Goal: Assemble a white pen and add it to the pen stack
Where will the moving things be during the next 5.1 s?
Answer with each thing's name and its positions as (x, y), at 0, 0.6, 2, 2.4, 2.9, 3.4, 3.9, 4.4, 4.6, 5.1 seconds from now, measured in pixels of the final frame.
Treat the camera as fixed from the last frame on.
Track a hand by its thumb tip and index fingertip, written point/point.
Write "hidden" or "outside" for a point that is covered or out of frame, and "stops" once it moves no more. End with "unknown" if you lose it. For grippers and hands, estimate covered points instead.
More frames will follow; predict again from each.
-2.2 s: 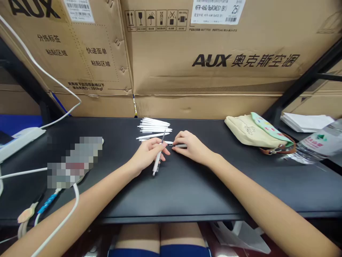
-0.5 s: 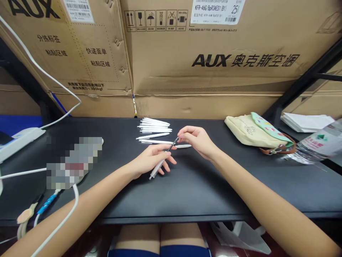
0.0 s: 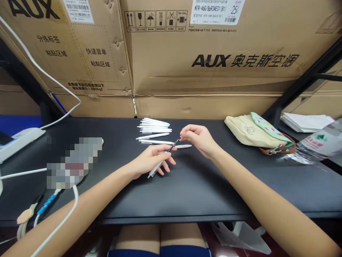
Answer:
white pen body with refill: (159, 165) (159, 166) (158, 163) (159, 163) (158, 163) (158, 162) (157, 160) (156, 159) (156, 159) (158, 157)
small metal pen spring: (180, 138) (178, 140) (179, 140) (178, 142) (176, 143) (175, 145) (174, 137) (171, 135) (172, 135) (174, 137)
left hand: (176, 153)/(178, 150) (176, 154)/(177, 154) (173, 152)/(176, 154) (173, 153)/(177, 154) (173, 152)/(177, 154) (173, 152)/(177, 154) (170, 149)/(174, 150) stops
right hand: (181, 135)/(181, 135) (179, 137)/(180, 139) (181, 137)/(181, 139) (179, 138)/(181, 140) (179, 139)/(179, 141) (174, 141)/(174, 140) (177, 139)/(177, 141) (177, 149)/(179, 151) (178, 149)/(179, 150) (177, 142)/(178, 141)

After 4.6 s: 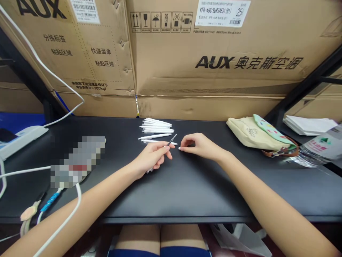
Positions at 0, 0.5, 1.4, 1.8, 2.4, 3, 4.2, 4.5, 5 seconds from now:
white pen body with refill: (159, 158) (161, 157) (167, 166) (167, 162) (165, 156) (163, 154) (163, 152) (162, 152) (163, 156)
white tapered pen front barrel: (185, 148) (185, 141) (179, 154) (183, 148) (194, 123) (188, 128) (178, 140) (177, 144) (178, 147)
small metal pen spring: (175, 136) (177, 137) (188, 160) (188, 153) (184, 144) (177, 142) hidden hidden hidden
left hand: (172, 147)/(176, 148) (173, 149)/(177, 150) (176, 167)/(182, 168) (176, 161)/(182, 164) (176, 153)/(178, 161) (175, 149)/(177, 152) (177, 149)/(178, 151) (176, 150)/(179, 150) (178, 154)/(179, 158)
right hand: (181, 150)/(182, 151) (180, 142)/(181, 141) (179, 154)/(174, 151) (179, 147)/(177, 142) (187, 127)/(187, 130) (180, 132)/(180, 135) (180, 138)/(177, 133) (181, 144)/(177, 140) (179, 152)/(177, 151)

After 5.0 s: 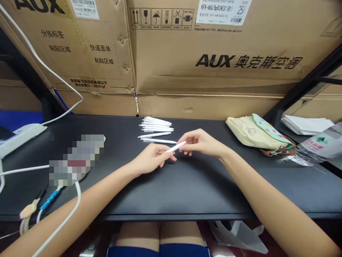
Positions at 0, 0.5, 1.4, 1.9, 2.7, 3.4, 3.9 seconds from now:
white pen body with refill: (162, 154) (163, 157) (165, 152) (156, 129) (152, 131) (151, 135) (149, 138)
white tapered pen front barrel: (178, 146) (179, 149) (178, 143) (172, 135) (166, 138) (164, 140) (162, 139)
left hand: (177, 153)/(178, 157) (179, 155)/(182, 157) (176, 150)/(179, 156) (152, 125)/(152, 126) (145, 126)/(142, 126) (145, 132)/(141, 129) (145, 143)/(142, 140)
right hand: (178, 150)/(177, 149) (177, 142)/(187, 156) (176, 144)/(174, 145) (176, 139)/(176, 138) (170, 143)/(167, 142) (168, 144)/(167, 145) (171, 140)/(170, 142)

